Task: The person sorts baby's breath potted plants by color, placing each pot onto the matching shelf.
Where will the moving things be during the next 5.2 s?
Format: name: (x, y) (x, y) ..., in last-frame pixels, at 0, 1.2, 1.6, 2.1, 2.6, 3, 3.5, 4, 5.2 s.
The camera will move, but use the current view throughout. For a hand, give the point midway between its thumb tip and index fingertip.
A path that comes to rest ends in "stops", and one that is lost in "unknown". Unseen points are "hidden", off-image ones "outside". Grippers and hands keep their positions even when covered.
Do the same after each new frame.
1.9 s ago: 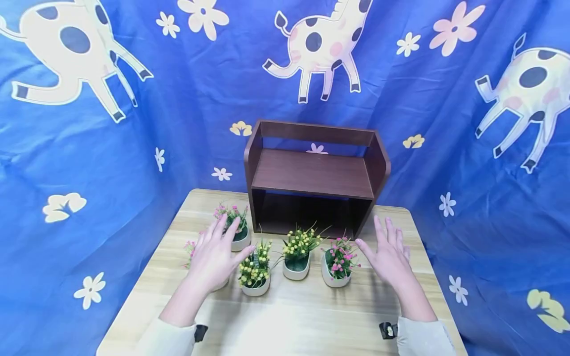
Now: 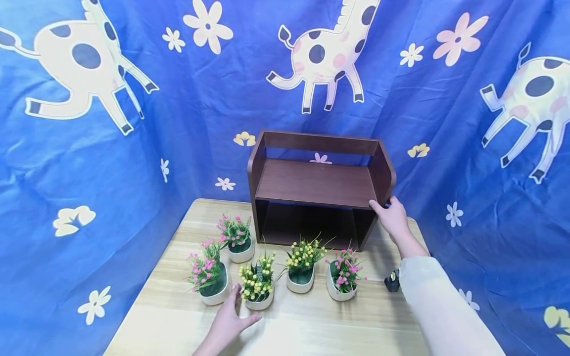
yellow baby's breath in white pot: (257, 287) (259, 284) (258, 284) (255, 285) (253, 279) (256, 269) (259, 260) (262, 248) (283, 204)
left hand: (233, 301) (239, 292) (239, 293) (237, 298) (237, 293) (241, 282) (242, 273) (243, 259) (264, 214)

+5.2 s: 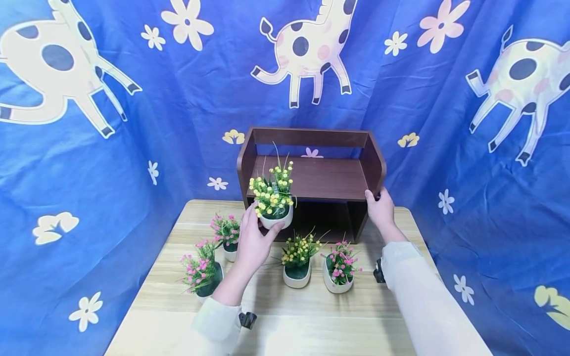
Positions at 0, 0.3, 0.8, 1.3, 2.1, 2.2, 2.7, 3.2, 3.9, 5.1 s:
yellow baby's breath in white pot: (274, 200) (281, 189) (281, 182) (281, 173) (279, 163) (279, 161) stops
left hand: (255, 212) (260, 202) (260, 193) (261, 185) (260, 176) (260, 175) (259, 171) (259, 169) (251, 187) (242, 259)

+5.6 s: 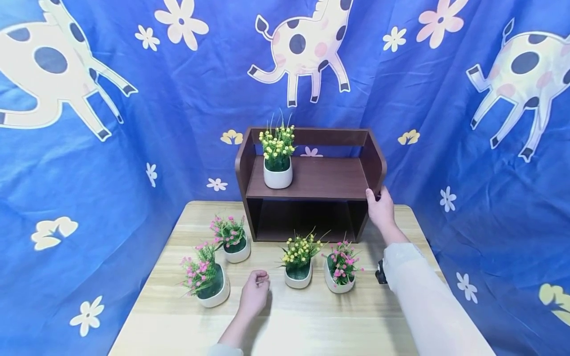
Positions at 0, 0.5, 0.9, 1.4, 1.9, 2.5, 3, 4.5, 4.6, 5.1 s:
yellow baby's breath in white pot: (299, 261) (299, 261) (299, 261) (299, 260) (297, 261) (297, 254) (298, 240) (315, 213) (316, 210) (321, 200)
left hand: (252, 278) (268, 278) (275, 278) (279, 275) (280, 275) (279, 270) (280, 257) (296, 231) (297, 228) (304, 219)

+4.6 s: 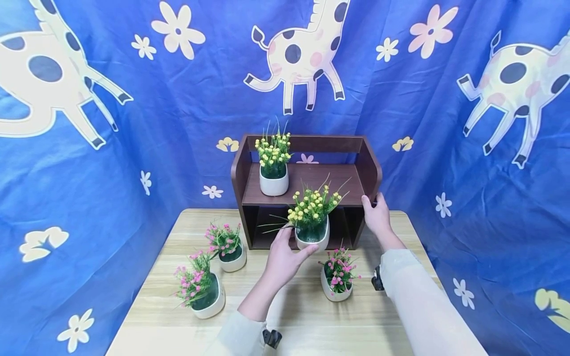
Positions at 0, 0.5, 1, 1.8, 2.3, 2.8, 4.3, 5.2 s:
yellow baby's breath in white pot: (313, 218) (318, 208) (324, 196) (327, 180) (328, 175) (328, 169) stops
left hand: (294, 236) (301, 226) (306, 211) (307, 192) (309, 187) (310, 181) (307, 181) (304, 192)

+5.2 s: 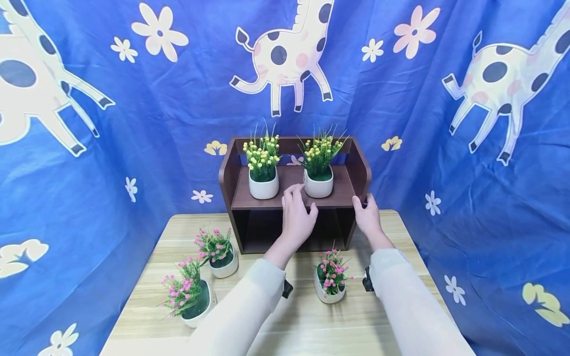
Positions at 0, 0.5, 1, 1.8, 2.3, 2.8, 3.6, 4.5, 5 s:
pink baby's breath in white pot: (330, 277) (330, 277) (330, 277) (330, 277) (330, 277) (331, 277) (331, 275) (328, 262) (329, 248)
left hand: (294, 194) (302, 222) (294, 243) (296, 280) (307, 285) (308, 283) (306, 282) (303, 269) (304, 253)

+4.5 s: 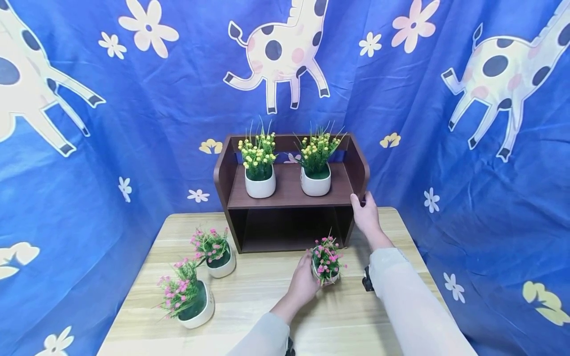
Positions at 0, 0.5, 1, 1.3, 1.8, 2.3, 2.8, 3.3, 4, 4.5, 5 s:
pink baby's breath in white pot: (326, 261) (327, 247) (323, 240) (321, 237) (321, 232) (322, 227) stops
left hand: (301, 268) (302, 251) (301, 243) (302, 242) (302, 238) (305, 235) (304, 228) (300, 230) (286, 244) (266, 265) (232, 290)

